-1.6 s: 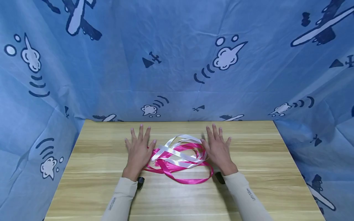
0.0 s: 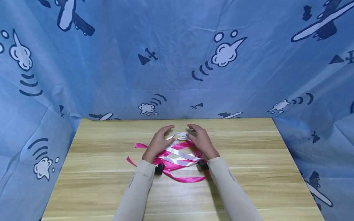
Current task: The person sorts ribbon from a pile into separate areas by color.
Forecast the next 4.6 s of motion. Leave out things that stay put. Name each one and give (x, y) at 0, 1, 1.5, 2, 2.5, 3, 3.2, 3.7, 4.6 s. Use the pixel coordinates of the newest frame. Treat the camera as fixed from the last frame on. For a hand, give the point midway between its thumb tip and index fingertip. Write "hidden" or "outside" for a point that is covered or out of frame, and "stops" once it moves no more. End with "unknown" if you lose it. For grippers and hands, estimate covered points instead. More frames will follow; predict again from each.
white satin ribbon: (180, 134) (180, 138) (180, 136) (181, 134) (179, 134) (178, 133) (177, 133) (173, 135) (171, 136)
left hand: (181, 132) (179, 137) (179, 137) (178, 135) (172, 134) (163, 133) (159, 133) (151, 135) (138, 135)
right hand: (193, 130) (192, 136) (193, 135) (196, 132) (199, 132) (205, 131) (206, 131) (209, 131) (217, 134)

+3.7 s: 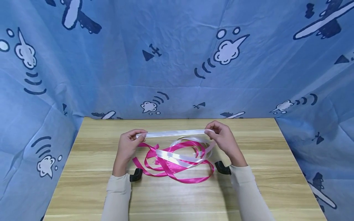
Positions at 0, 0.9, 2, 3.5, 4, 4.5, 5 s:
white satin ribbon: (175, 133) (173, 134) (173, 135) (177, 136) (177, 134) (177, 129) (178, 126)
left hand: (152, 133) (140, 134) (128, 135) (123, 135) (124, 133) (129, 128) (133, 125)
right hand: (211, 130) (219, 133) (230, 135) (243, 134) (243, 132) (239, 127) (235, 124)

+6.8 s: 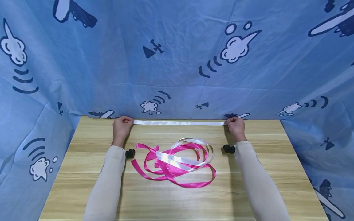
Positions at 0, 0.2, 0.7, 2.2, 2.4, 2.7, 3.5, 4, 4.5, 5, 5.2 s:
left hand: (138, 121) (138, 121) (136, 121) (146, 128) (154, 130) (167, 132) (182, 138) (187, 140) stops
right hand: (231, 122) (232, 122) (236, 123) (231, 137) (227, 138) (222, 139) (212, 141) (207, 141) stops

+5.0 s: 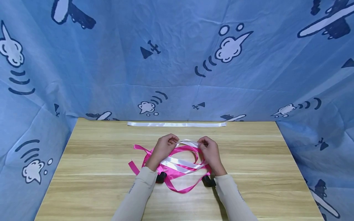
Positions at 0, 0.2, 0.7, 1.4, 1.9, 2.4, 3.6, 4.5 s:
white satin ribbon: (188, 142) (189, 142) (190, 142) (191, 142) (191, 143) (189, 145) (181, 143) (179, 147)
left hand: (184, 142) (184, 143) (184, 143) (183, 141) (180, 143) (174, 144) (144, 142) (131, 145)
right hand: (205, 144) (205, 143) (208, 142) (211, 141) (214, 143) (218, 143) (232, 141) (241, 145)

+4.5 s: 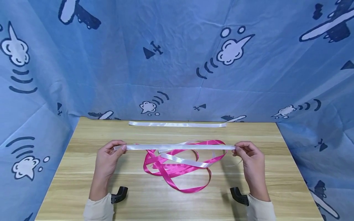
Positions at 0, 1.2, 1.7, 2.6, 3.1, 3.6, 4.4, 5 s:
white satin ribbon: (180, 147) (177, 150) (176, 151) (175, 151) (175, 149) (176, 141) (178, 132) (178, 129)
left hand: (132, 145) (119, 147) (115, 148) (110, 150) (111, 147) (116, 141) (125, 129) (130, 126)
right hand: (241, 145) (248, 148) (249, 148) (252, 149) (251, 146) (247, 138) (242, 131) (238, 129)

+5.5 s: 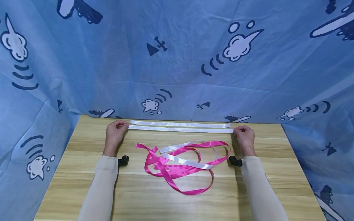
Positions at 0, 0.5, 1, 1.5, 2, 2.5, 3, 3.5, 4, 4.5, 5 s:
left hand: (134, 124) (135, 125) (134, 125) (130, 126) (134, 129) (141, 135) (162, 138) (185, 140) (196, 139) (199, 143) (198, 144)
right hand: (240, 130) (240, 130) (242, 130) (245, 131) (245, 132) (247, 136) (230, 136) (211, 137) (205, 139) (205, 142) (207, 143)

